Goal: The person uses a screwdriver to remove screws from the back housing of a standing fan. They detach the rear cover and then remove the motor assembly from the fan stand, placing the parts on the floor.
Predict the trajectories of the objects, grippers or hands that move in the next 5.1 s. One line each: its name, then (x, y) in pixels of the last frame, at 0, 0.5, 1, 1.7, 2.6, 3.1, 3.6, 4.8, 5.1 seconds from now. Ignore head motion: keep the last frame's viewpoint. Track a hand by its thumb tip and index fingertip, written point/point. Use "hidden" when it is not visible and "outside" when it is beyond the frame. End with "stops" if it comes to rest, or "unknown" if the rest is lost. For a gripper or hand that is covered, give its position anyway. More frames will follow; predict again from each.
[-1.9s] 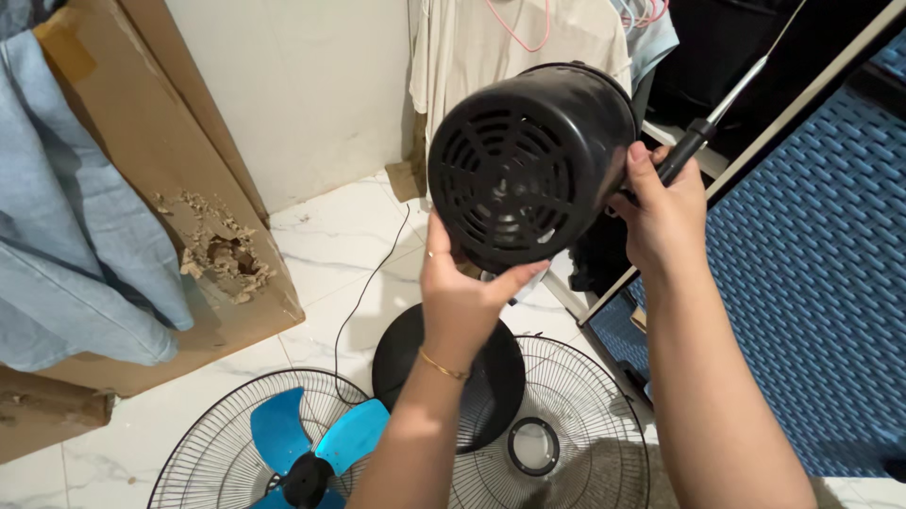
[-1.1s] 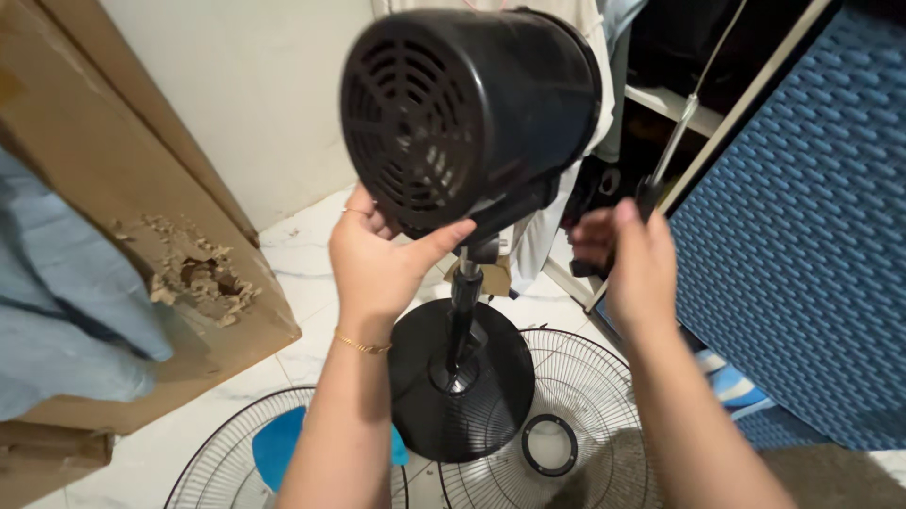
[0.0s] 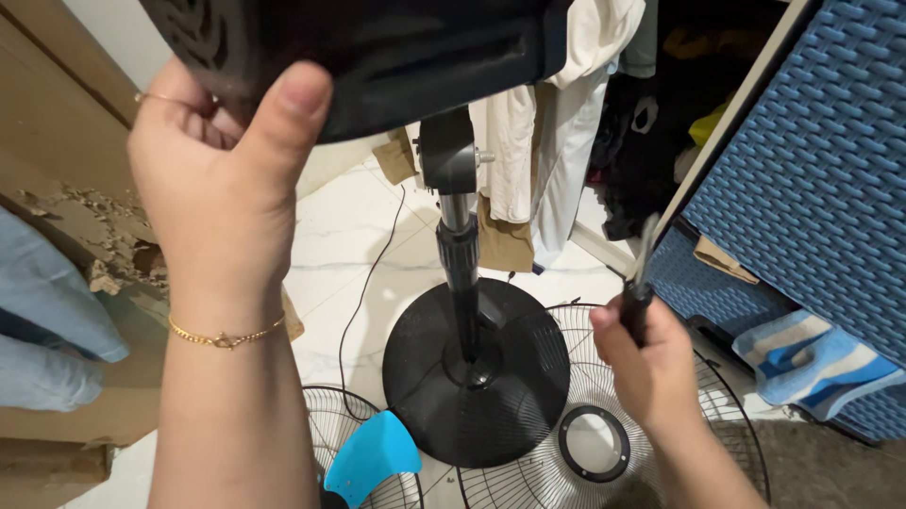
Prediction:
black standing fan with bare motor head: (396, 64) (378, 77) (363, 81) (473, 43) outside outside outside outside (542, 31)
black-handled screwdriver: (637, 290) (630, 369) (662, 352) (728, 314) hidden hidden (699, 52) (709, 18) (690, 37)
left hand: (302, 82)/(271, 53) (307, 176)/(271, 93) (443, 190)/(393, 133) (520, 192)/(499, 149) (565, 181)/(496, 122) (561, 186)/(511, 125) (571, 184)/(507, 118) (553, 180)/(496, 113) (550, 185)/(528, 143)
right hand: (598, 313)/(605, 324) (607, 390)/(609, 404) (580, 454)/(585, 453) (646, 351)/(667, 321) (608, 132)/(592, 109) (540, 166)/(553, 125) (542, 114)/(630, 47) (572, 90)/(638, 68) (587, 114)/(604, 73)

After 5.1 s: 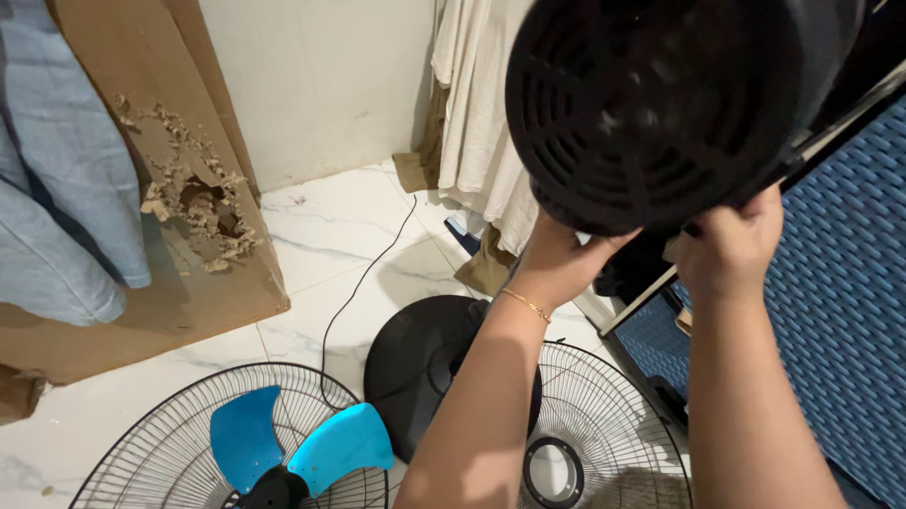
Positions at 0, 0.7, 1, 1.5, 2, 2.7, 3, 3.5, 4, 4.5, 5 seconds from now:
black standing fan with bare motor head: (672, 113) (678, 75) (617, 149) (565, 151) outside (758, 1) outside (564, 94) (592, 81) (607, 40) (680, 37)
black-handled screwdriver: (793, 156) outside (858, 325) (868, 379) outside outside outside outside outside outside outside
left hand: (635, 230)/(620, 192) (622, 228)/(619, 196) (588, 253)/(597, 230) (562, 245)/(553, 204) (648, 270)/(443, 130) (804, 204)/outside (730, 182)/outside (655, 248)/(400, 92) (610, 207)/(585, 187) (537, 200)/(547, 173) (545, 173)/(551, 162)
right hand: (696, 185)/(711, 158) (818, 160)/(823, 137) (812, 343)/(776, 327) (819, 394)/(821, 414) outside (866, 18)/outside outside outside (789, 7)/(805, 13) (881, 139)/outside (797, 177)/(872, 209)

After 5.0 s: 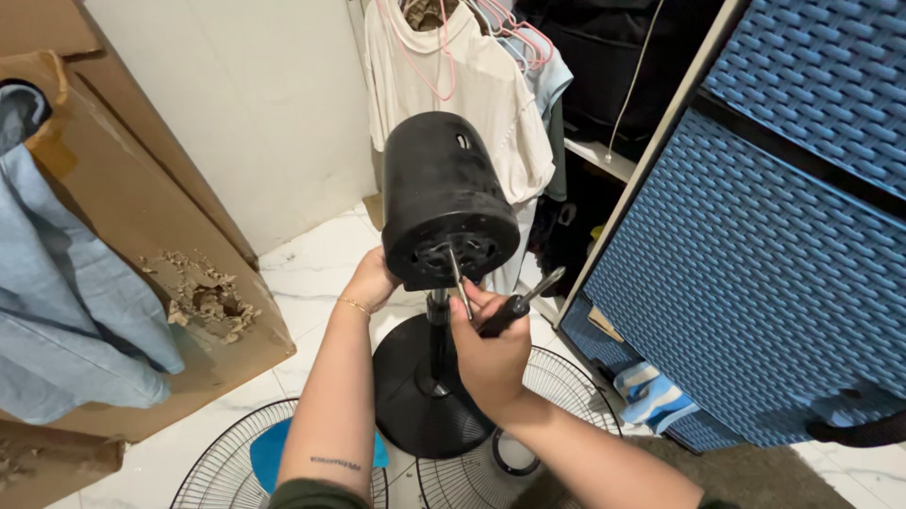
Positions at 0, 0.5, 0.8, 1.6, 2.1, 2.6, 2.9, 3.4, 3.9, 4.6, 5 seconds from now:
black standing fan with bare motor head: (447, 202) (434, 207) (437, 209) (433, 216) (449, 223) (457, 227) stops
black-handled screwdriver: (517, 305) (541, 199) (538, 203) (514, 267) (490, 279) (493, 290) (506, 295) (572, 259) (478, 182) (461, 196) (528, 202)
left hand: (416, 262)/(419, 254) (395, 301)/(380, 279) (421, 286)/(408, 272) (439, 304)/(423, 287) (442, 162)/(378, 130) (445, 167)/(388, 141) (452, 177)/(393, 139) (452, 179)/(390, 139) (468, 187)/(409, 142) (469, 181)/(415, 142) (439, 167)/(382, 132)
right hand: (458, 301)/(483, 313) (504, 227)/(522, 217) (496, 229)/(516, 221) (488, 264)/(480, 273) (490, 269)/(459, 267) (495, 275)/(468, 278) (505, 265)/(481, 286) (513, 263)/(537, 258) (498, 275)/(484, 204) (496, 272)/(469, 215) (510, 254)/(513, 202)

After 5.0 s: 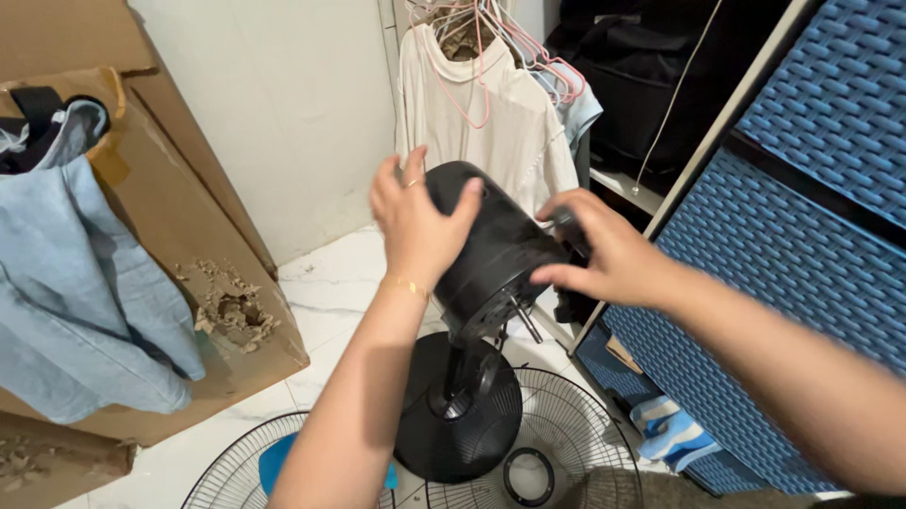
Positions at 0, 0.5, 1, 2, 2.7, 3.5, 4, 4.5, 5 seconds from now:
black standing fan with bare motor head: (493, 249) (470, 244) (477, 242) (479, 242) (465, 242) (470, 243) (476, 240) (495, 246) (484, 245)
black-handled screwdriver: (566, 226) (565, 261) (558, 246) (568, 251) (560, 248) (542, 309) (516, 319) hidden hidden
left hand: (477, 187)/(424, 149) (467, 341)/(417, 296) (453, 312)/(432, 301) (458, 302)/(436, 300) (436, 319)/(422, 303) (477, 334)/(455, 314) (466, 315)/(474, 293) (476, 307)/(485, 299) (464, 311)/(472, 296)
right hand: (544, 278)/(550, 225) (557, 275)/(539, 258) (547, 275)/(523, 258) (543, 267)/(533, 257) (522, 268)/(532, 251) (541, 305)/(508, 310) (539, 288)/(504, 288) (527, 286)/(503, 289) (518, 286)/(493, 283)

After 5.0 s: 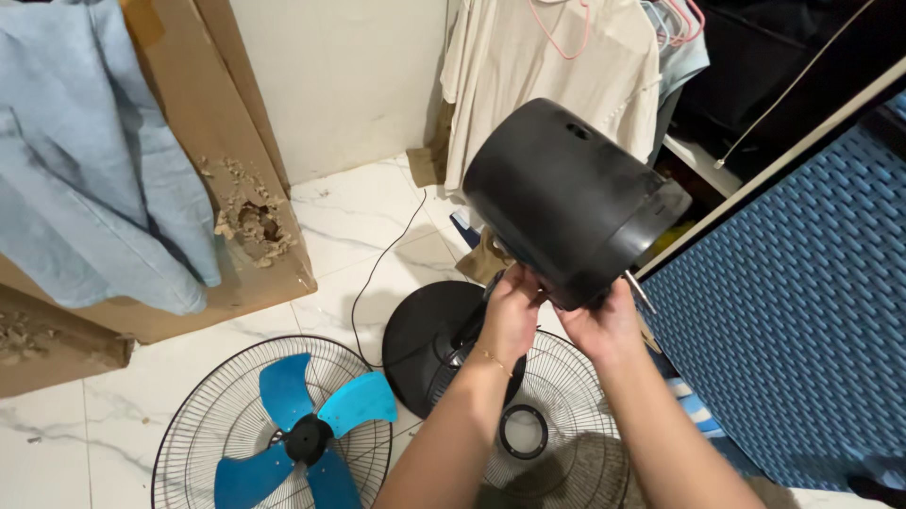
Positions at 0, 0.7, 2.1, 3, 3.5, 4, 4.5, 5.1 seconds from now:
black standing fan with bare motor head: (571, 201) (558, 198) (555, 203) (562, 199) (556, 203) (550, 205) (480, 185) (445, 184)
black-handled screwdriver: hidden (602, 281) (628, 260) (721, 292) (666, 282) (668, 286) (644, 373) (638, 448)
left hand: (530, 271)/(540, 255) (528, 262)/(533, 270) (511, 263)/(532, 251) (515, 247)/(534, 243) (504, 253)/(516, 264) (488, 259)/(501, 264) (455, 236)/(459, 219) (430, 232)/(438, 230)
right hand: (606, 253)/(573, 246) (639, 243)/(588, 232) (616, 255)/(601, 250) (655, 286)/(665, 299) (610, 309)/(640, 308) (612, 313)/(632, 316) (623, 388)/(622, 396) (620, 463)/(618, 468)

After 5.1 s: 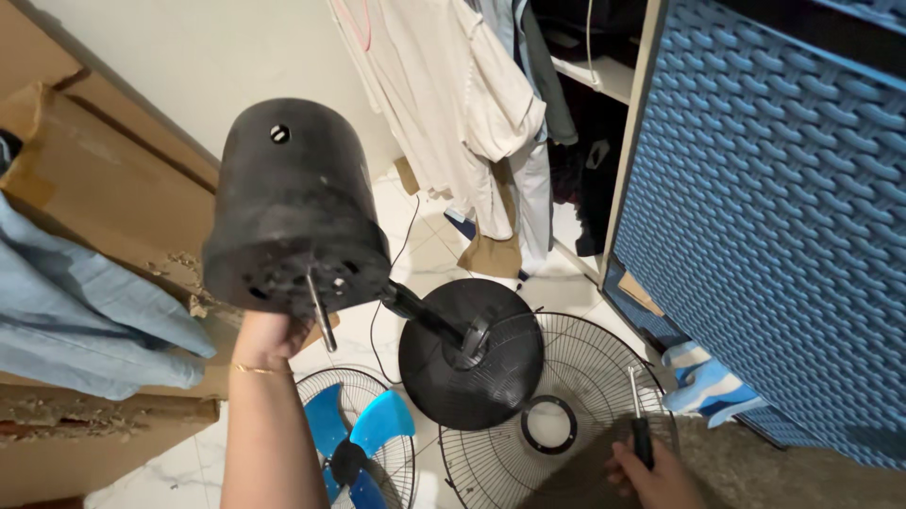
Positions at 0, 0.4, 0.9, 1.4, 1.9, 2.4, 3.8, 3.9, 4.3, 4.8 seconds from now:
black standing fan with bare motor head: (294, 212) (323, 215) (338, 206) (348, 210) (334, 205) (333, 213) (452, 166) (462, 161) (463, 158) (449, 164)
black-handled screwdriver: (640, 424) (622, 397) (456, 203) (456, 191) (513, 199) (414, 236) (525, 197) (542, 188) (530, 181) (496, 182)
left hand: (291, 263)/(306, 258) (306, 267)/(334, 259) (328, 259)/(354, 243) (349, 269)/(363, 252) (299, 247)/(303, 223) (262, 208)/(294, 182) (409, 229)/(424, 195) (421, 234)/(436, 200) (431, 221)/(444, 203) (429, 231)/(441, 205)
right hand: (618, 446)/(621, 450) (604, 417)/(605, 421) (442, 234)/(427, 218) (451, 207)/(425, 191) (456, 233)/(482, 224) (338, 298)/(395, 216) (491, 232)/(522, 181) (501, 221)/(536, 178) (495, 229)/(520, 176) (467, 238)/(490, 181)

